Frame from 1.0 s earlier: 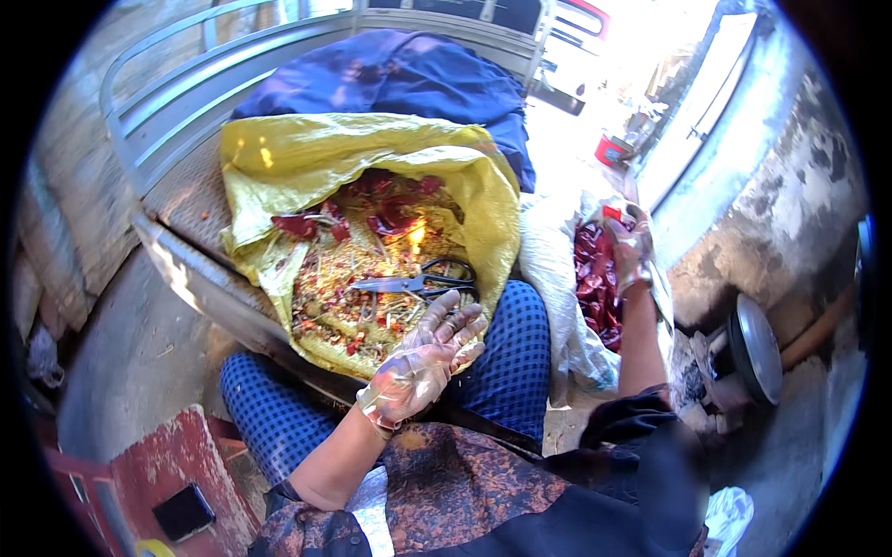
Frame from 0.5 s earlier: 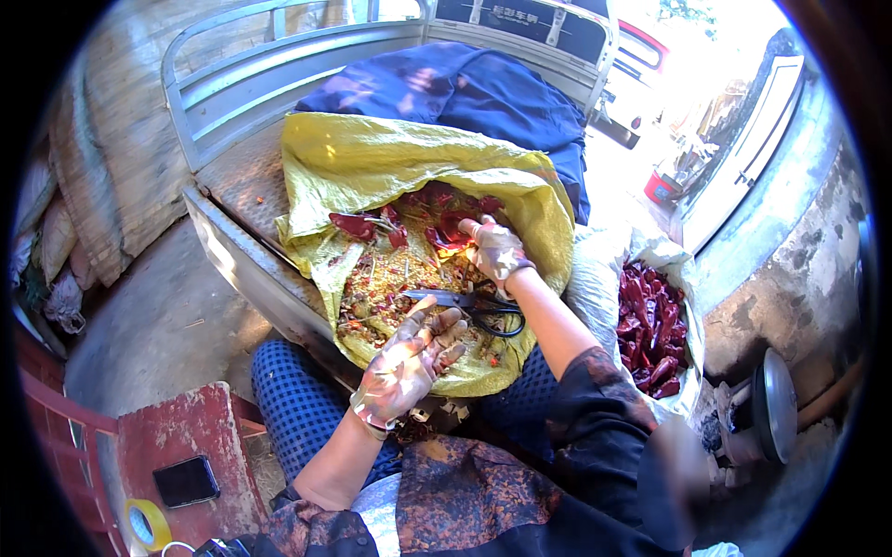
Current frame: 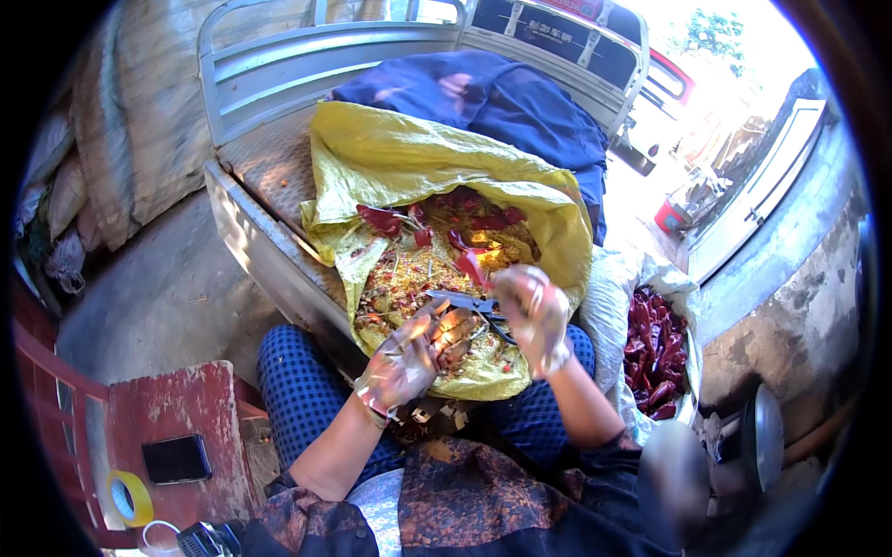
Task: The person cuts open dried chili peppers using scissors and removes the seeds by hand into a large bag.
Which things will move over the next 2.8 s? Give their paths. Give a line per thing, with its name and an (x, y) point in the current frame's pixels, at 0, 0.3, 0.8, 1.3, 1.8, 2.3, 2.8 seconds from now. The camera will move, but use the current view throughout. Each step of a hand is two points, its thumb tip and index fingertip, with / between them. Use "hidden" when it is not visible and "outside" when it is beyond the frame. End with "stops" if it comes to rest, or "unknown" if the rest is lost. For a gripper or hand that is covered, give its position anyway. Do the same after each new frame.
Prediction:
dried red chili pepper: (477, 272) (425, 318) (408, 338) (412, 347) (427, 344) (416, 340) (407, 341)
left hand: (424, 318)/(448, 302) (434, 329)/(453, 312) (427, 347)/(445, 326) (431, 364)/(449, 350) (425, 353)/(438, 342) (427, 346)/(429, 344) (414, 344)/(418, 328)
right hand: (500, 296)/(496, 283) (443, 370)/(440, 359) (444, 351)/(433, 333) (449, 329)/(441, 328) (447, 317)/(442, 321) (440, 319)/(434, 319) (435, 287)/(429, 283)

